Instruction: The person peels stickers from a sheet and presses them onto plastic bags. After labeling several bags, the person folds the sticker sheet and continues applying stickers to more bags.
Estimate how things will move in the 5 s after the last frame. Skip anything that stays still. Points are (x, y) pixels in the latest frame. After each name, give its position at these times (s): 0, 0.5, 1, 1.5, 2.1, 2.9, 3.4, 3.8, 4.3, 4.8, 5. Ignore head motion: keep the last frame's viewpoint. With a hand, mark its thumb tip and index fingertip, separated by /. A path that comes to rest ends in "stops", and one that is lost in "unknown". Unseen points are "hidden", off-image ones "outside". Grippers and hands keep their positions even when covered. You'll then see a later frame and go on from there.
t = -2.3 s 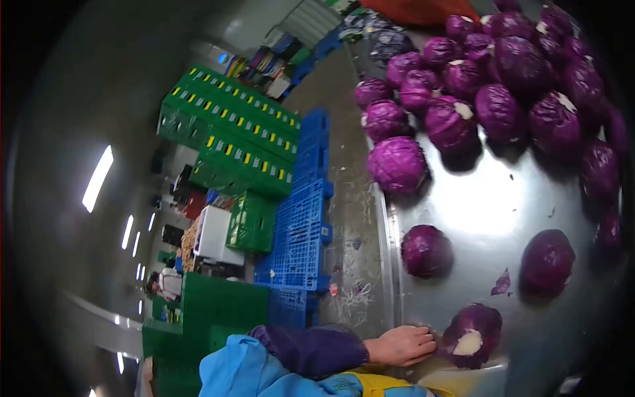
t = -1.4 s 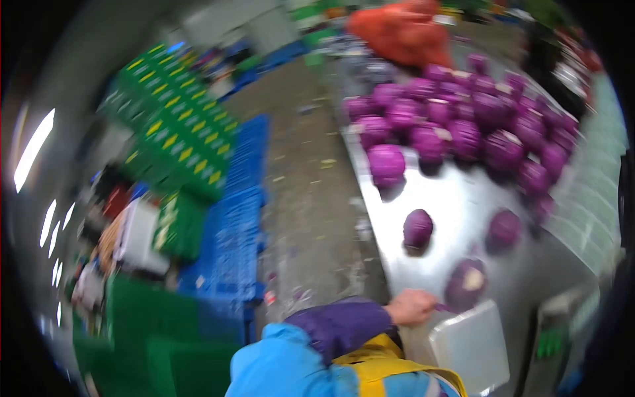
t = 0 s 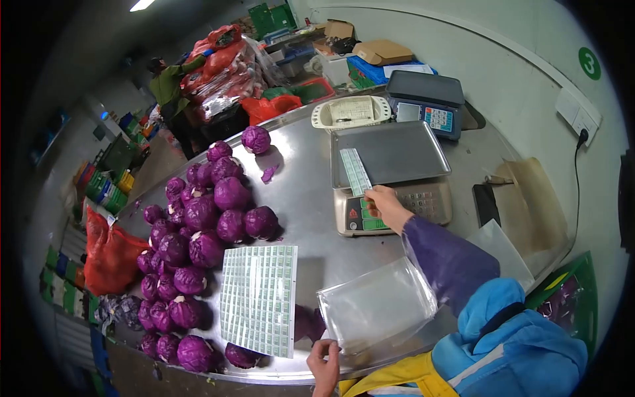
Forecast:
narrow sticker sheet: (355, 173) (330, 315) (366, 340) (360, 339) (366, 344) (392, 342) (371, 343) (371, 344) (363, 343) stops
clear plastic bag: (377, 303) (377, 303) (377, 303) (377, 303) (377, 303) (377, 303) (377, 303) (375, 300) (368, 270) (348, 258) (348, 258)
small green sticker: hidden hidden hidden hidden hidden (381, 317) (381, 282) (381, 281) (368, 250) stops
left hand: (334, 343)/(334, 344) (333, 316)/(334, 311) (369, 360)/(363, 344) (362, 337)/(364, 333) (369, 342)/(365, 338) (391, 341)/(385, 321) (371, 336)/(367, 320) (370, 337)/(365, 320) (364, 333)/(356, 307) (370, 326)/(371, 312) (371, 322)/(376, 316)
right hand: (365, 193)/(365, 197) (372, 354)/(371, 350) (377, 331)/(374, 325) (378, 324)/(375, 314) (376, 334)/(376, 332) (389, 313)/(391, 310) (383, 279)/(388, 278) (408, 298)/(406, 288) (406, 212)/(403, 214) (379, 318)/(378, 310) (382, 320)/(383, 313)

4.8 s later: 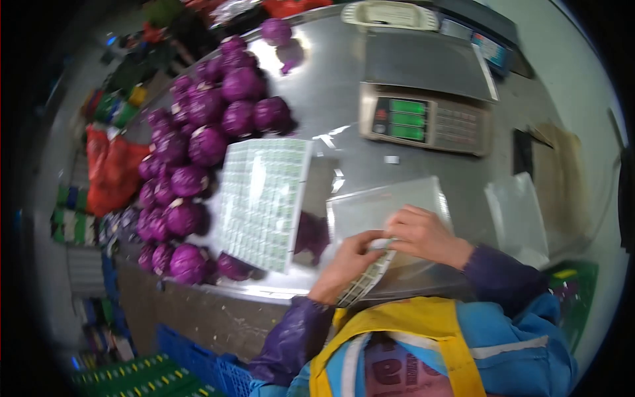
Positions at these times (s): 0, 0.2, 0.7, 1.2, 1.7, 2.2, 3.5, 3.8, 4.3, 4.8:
narrow sticker sheet: (367, 278) (370, 277) (374, 281) (372, 281) (370, 276) (368, 273) (377, 273) (380, 279) (379, 267) (364, 269)
clear plastic bag: (387, 213) (387, 213) (387, 213) (387, 213) (387, 213) (391, 222) (384, 169) stops
small green sticker: hidden hidden hidden hidden hidden (405, 189) (406, 171) stops
left hand: (381, 252)/(385, 235) (383, 247)/(390, 241) (386, 254)/(392, 249) (384, 251)/(384, 232) (377, 249)/(374, 234) (371, 248)/(367, 236) (368, 237)/(377, 231) (373, 243)/(384, 239) (367, 246)/(365, 233) (350, 248)/(342, 229)
right hand: (393, 244)/(395, 235) (396, 247)/(400, 240) (398, 261)/(401, 252) (396, 255)/(395, 245) (396, 259)/(401, 255) (433, 184)/(438, 174) (385, 250)/(384, 236) (389, 252)/(394, 243) (404, 194)/(410, 187) (428, 223)/(432, 215)

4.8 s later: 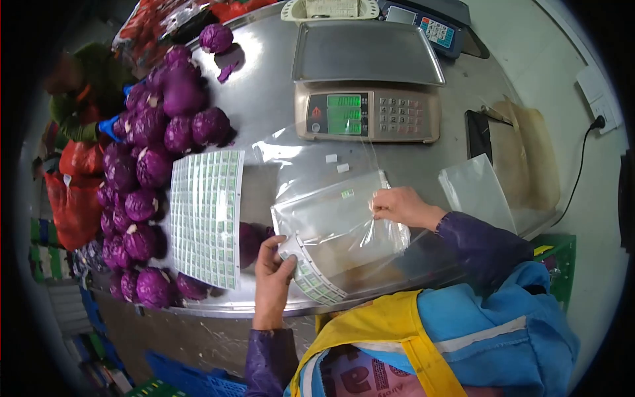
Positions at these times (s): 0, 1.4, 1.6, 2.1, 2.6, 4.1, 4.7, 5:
narrow sticker sheet: (312, 277) (335, 267) (331, 266) (327, 266) (324, 281) (339, 268) stops
clear plastic bag: (339, 223) (326, 169) (326, 169) (326, 169) hidden hidden hidden hidden
clear plastic bag: hidden (336, 226) (336, 226) (338, 222) (331, 169) (328, 159) stops
small green sticker: hidden (345, 234) (346, 198) hidden hidden hidden hidden hidden
left hand: (294, 258)/(284, 239) (329, 258)/(320, 241) (321, 251)/(312, 237) (312, 255)/(302, 239) (299, 255)/(307, 246) (321, 256)/(322, 244) stops
right hand: (378, 220)/(380, 211) (345, 235)/(353, 229) (349, 197)/(356, 192) (375, 232)/(376, 223) (373, 115)/(378, 121) (357, 192)/(361, 189) (351, 202)/(356, 189) (348, 197)/(353, 185)

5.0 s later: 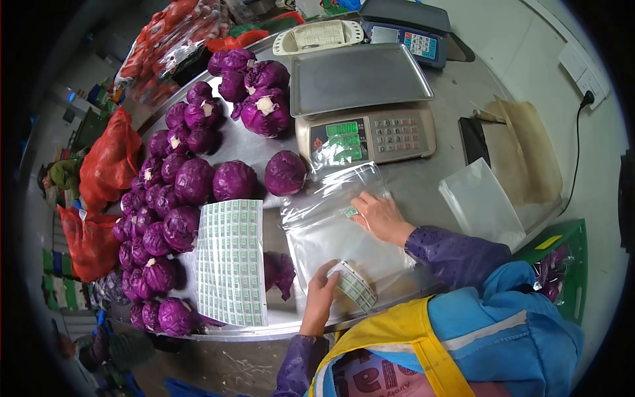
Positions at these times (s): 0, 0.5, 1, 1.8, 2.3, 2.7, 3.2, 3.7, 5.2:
narrow sticker sheet: (355, 286) (356, 286) (356, 286) (355, 284) (339, 249) (337, 252) (338, 254) (339, 254) (345, 273)
small green sticker: (350, 211) (351, 212) hidden hidden (350, 213) hidden hidden hidden (362, 190)
left hand: (337, 274)/(338, 263) (339, 274)/(337, 262) (339, 275)/(338, 265) (339, 270)/(338, 258) (329, 224)/(325, 211) (332, 227)/(332, 210) (332, 228)/(332, 210) (333, 227)/(333, 211) (345, 246)/(350, 230)
right hand: (354, 218)/(357, 207) (352, 215)/(356, 206) (352, 216)/(355, 210) (357, 218)/(355, 212) (358, 213)/(355, 211) (361, 221)/(358, 219) (363, 228)/(361, 226) (365, 230)/(357, 227) (368, 185)/(367, 187)

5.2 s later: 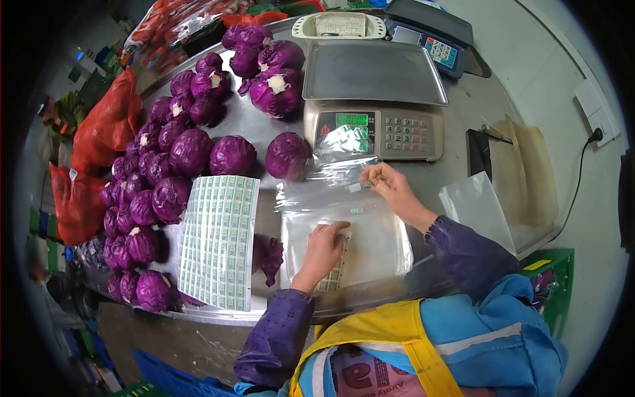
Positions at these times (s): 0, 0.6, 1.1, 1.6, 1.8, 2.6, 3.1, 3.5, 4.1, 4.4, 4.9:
narrow sticker sheet: (335, 266) (331, 250) (330, 251) (328, 256) (327, 257) (330, 258) (322, 268) (313, 286) (295, 291) (302, 289) (297, 291)
small green sticker: (365, 184) (312, 153) (304, 117) hidden hidden hidden (379, 183) (364, 210) stops
left hand: (340, 238)/(347, 223) (329, 226)/(327, 202) (330, 224)/(328, 195) (332, 228)/(332, 203) (333, 228)/(330, 202) (334, 228)/(333, 197) (319, 243)/(318, 211) (310, 261)/(309, 243) (286, 258)/(283, 244) (289, 258)/(289, 246) (284, 259)/(284, 246)
right hand: (373, 179)/(371, 182) (317, 150)/(314, 148) (310, 107)/(305, 111) (292, 132)/(291, 127) (297, 119)/(296, 117) (319, 94)/(317, 90) (383, 180)/(383, 181) (364, 213)/(371, 204) (388, 243)/(387, 230) (384, 244)/(386, 238) (390, 252)/(390, 241)

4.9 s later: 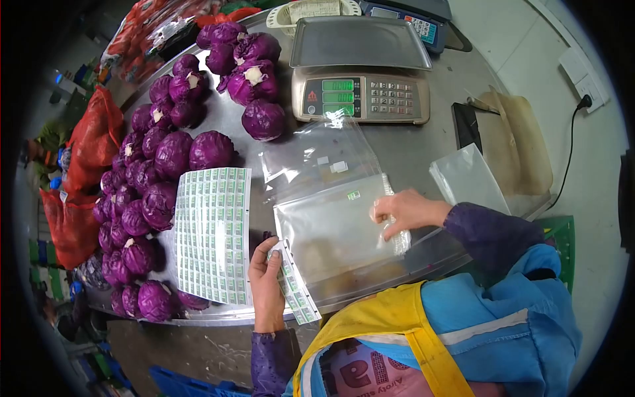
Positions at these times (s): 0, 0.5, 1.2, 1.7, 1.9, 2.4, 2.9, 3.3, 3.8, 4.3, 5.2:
narrow sticker sheet: (295, 283) (300, 279) (322, 258) (320, 272) (327, 269) (329, 273) (331, 274) (304, 286) (324, 250) (338, 254) (336, 260)
clear plastic bag: (339, 230) (338, 226) (321, 162) (321, 162) (321, 162) (321, 162) (321, 162) (321, 162) hidden hidden hidden
clear plastic bag: hidden hidden (341, 229) (341, 229) (341, 229) (341, 229) (341, 227) (339, 225) (318, 164) stops
small green sticker: hidden hidden hidden (363, 201) (349, 213) (356, 196) (350, 203) (349, 202) hidden hidden hidden
left hand: (278, 251)/(276, 238) (285, 250)/(285, 236) (321, 236)/(311, 220) (319, 252)/(315, 243) (328, 250)/(325, 242) (325, 251)/(321, 243) (325, 252)/(321, 243) (295, 258)/(292, 240) (323, 247)/(311, 227) (324, 243)/(316, 231) (319, 240)/(321, 252)
right hand: (386, 232)/(385, 221) (383, 177)/(382, 183) (319, 235)/(317, 224) (363, 203)/(368, 200) (349, 222)/(351, 212) (362, 194)/(366, 195) (379, 229)/(380, 213) (373, 186)/(378, 191) (331, 251)/(318, 228) (333, 247)/(324, 230) (335, 241)/(338, 237)

